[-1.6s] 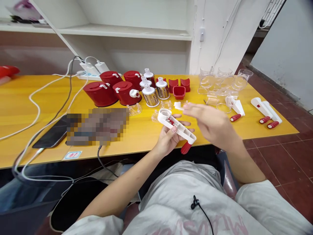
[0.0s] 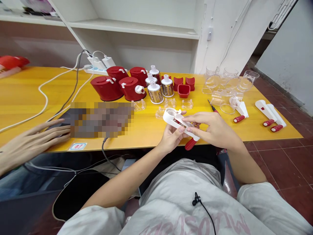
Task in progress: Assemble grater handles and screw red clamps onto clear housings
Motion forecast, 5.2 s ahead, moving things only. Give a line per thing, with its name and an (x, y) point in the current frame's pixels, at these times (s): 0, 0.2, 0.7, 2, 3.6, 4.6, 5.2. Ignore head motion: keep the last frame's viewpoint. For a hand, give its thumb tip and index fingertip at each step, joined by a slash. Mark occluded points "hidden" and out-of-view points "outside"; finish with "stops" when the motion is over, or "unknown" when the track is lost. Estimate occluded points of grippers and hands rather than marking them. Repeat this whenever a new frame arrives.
white crank handle with red knob: (181, 127) (181, 126) (181, 127) (181, 128) (181, 128) (183, 135) (183, 136)
white handle cover plate: (185, 121) (185, 121) (185, 121) (185, 124) (185, 126) (189, 134) (188, 136)
left hand: (184, 126)/(184, 108) (185, 126)/(184, 108) (184, 127)/(185, 109) (184, 130)/(189, 113) (185, 130)/(190, 125) (184, 132)/(188, 127) (184, 134)/(192, 132)
right hand: (187, 130)/(181, 120) (188, 129)/(181, 120) (186, 130)/(180, 119) (186, 133)/(178, 121) (185, 133)/(176, 123) (187, 119)/(184, 116) (187, 123)/(186, 120)

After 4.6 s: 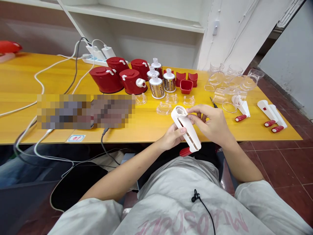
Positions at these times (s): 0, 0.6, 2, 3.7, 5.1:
white handle cover plate: (190, 131) (190, 133) (191, 133) (191, 133) (182, 132)
left hand: (186, 128)/(190, 124) (186, 130)/(194, 129) (187, 129)/(194, 131) unknown

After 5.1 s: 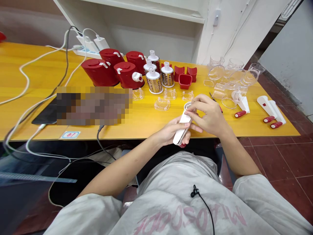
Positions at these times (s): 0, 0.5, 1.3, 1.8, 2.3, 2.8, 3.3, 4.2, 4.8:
white crank handle with red knob: (183, 126) (184, 125) (183, 125) (184, 124) (190, 124) (190, 125) (189, 124) (191, 125) (193, 127)
white handle cover plate: (181, 128) (185, 128) (182, 129) (183, 128) (189, 128) (189, 130) (188, 129) (190, 131) (197, 131)
left hand: (191, 122)/(194, 121) (191, 120)/(191, 121) (192, 123)/(194, 121) (193, 122)/(194, 122) (194, 126)/(197, 130) (197, 127)/(196, 133) (197, 128)/(195, 127) (196, 126)/(200, 130) (193, 129)/(203, 123)
right hand: (187, 112)/(189, 112) (187, 111)/(189, 112) (185, 112)/(188, 112) (185, 114)/(184, 95) (184, 113)/(184, 108) (183, 116)/(184, 109) (183, 114)/(185, 109) (184, 118)/(184, 109) (189, 116)/(180, 103)

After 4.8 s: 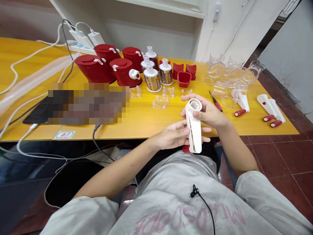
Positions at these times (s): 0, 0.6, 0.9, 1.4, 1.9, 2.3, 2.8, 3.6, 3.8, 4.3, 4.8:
white crank handle with red knob: (192, 127) (178, 115) (178, 116) (177, 115) (172, 115) (171, 113) (175, 116) (172, 108) (170, 106) (168, 112) (170, 122)
white handle cover plate: (197, 131) (181, 111) (181, 112) (180, 111) (175, 112) (173, 110) (178, 116) (175, 108) (173, 106) (172, 113) (173, 120)
left hand: (193, 129)/(203, 123) (188, 118)/(181, 102) (189, 120)/(181, 103) (189, 119)/(180, 101) (188, 119)/(181, 101) (186, 117)/(180, 100) (176, 108)/(180, 104) (183, 113)/(172, 103) (180, 110)/(172, 103) (179, 109)/(180, 105) (179, 131)/(170, 117)
right hand: (188, 115)/(179, 101) (191, 121)/(185, 114) (192, 120)/(183, 115) (189, 116)/(182, 111) (179, 115)/(174, 112) (178, 116)/(171, 111) (188, 115)/(180, 108) (176, 118)/(180, 117) (175, 116)/(178, 116) (173, 122)/(173, 118) (182, 121)/(171, 125)

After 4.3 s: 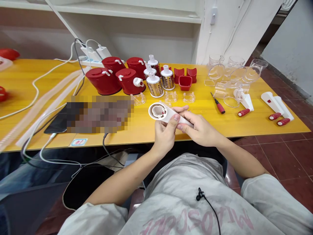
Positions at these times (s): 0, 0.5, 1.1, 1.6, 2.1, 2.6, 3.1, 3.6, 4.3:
white crank handle with red knob: (170, 116) (172, 126) (172, 129) (201, 86) (273, 93) (269, 98) (268, 97) stops
white handle cover plate: (174, 117) (175, 124) (174, 125) hidden hidden hidden hidden hidden hidden
left hand: (180, 113)/(182, 108) (181, 135)/(172, 121) (190, 128)/(179, 122) (189, 126)/(179, 110) (195, 129)/(196, 127) (196, 132)/(196, 129) stops
right hand: (175, 125)/(175, 122) (183, 125)/(174, 128) (181, 129)/(183, 118) (198, 107)/(200, 97) (263, 94)/(272, 96) (263, 99)/(277, 91) (261, 99)/(271, 97) (259, 99)/(268, 97) (244, 99)/(251, 98)

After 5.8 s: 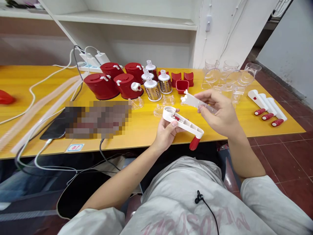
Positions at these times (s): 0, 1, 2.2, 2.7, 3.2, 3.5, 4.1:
white crank handle with red knob: (183, 124) (182, 122) (179, 122) (179, 121) (179, 120) (180, 120) (177, 119)
white handle cover plate: (197, 103) (188, 116) (182, 118) (183, 117) (183, 117) (183, 117) (180, 116)
left hand: (178, 120)/(178, 111) (179, 122)/(175, 116) (178, 121)/(174, 109) (178, 121)/(174, 112) (178, 118)/(175, 114) (177, 117)/(176, 112) (174, 115)/(172, 112)
right hand: (199, 106)/(193, 97) (186, 121)/(177, 113) (182, 124)/(173, 118) (183, 126)/(173, 116) (185, 128)/(174, 118) (186, 127)/(176, 118) (183, 122)/(174, 115)

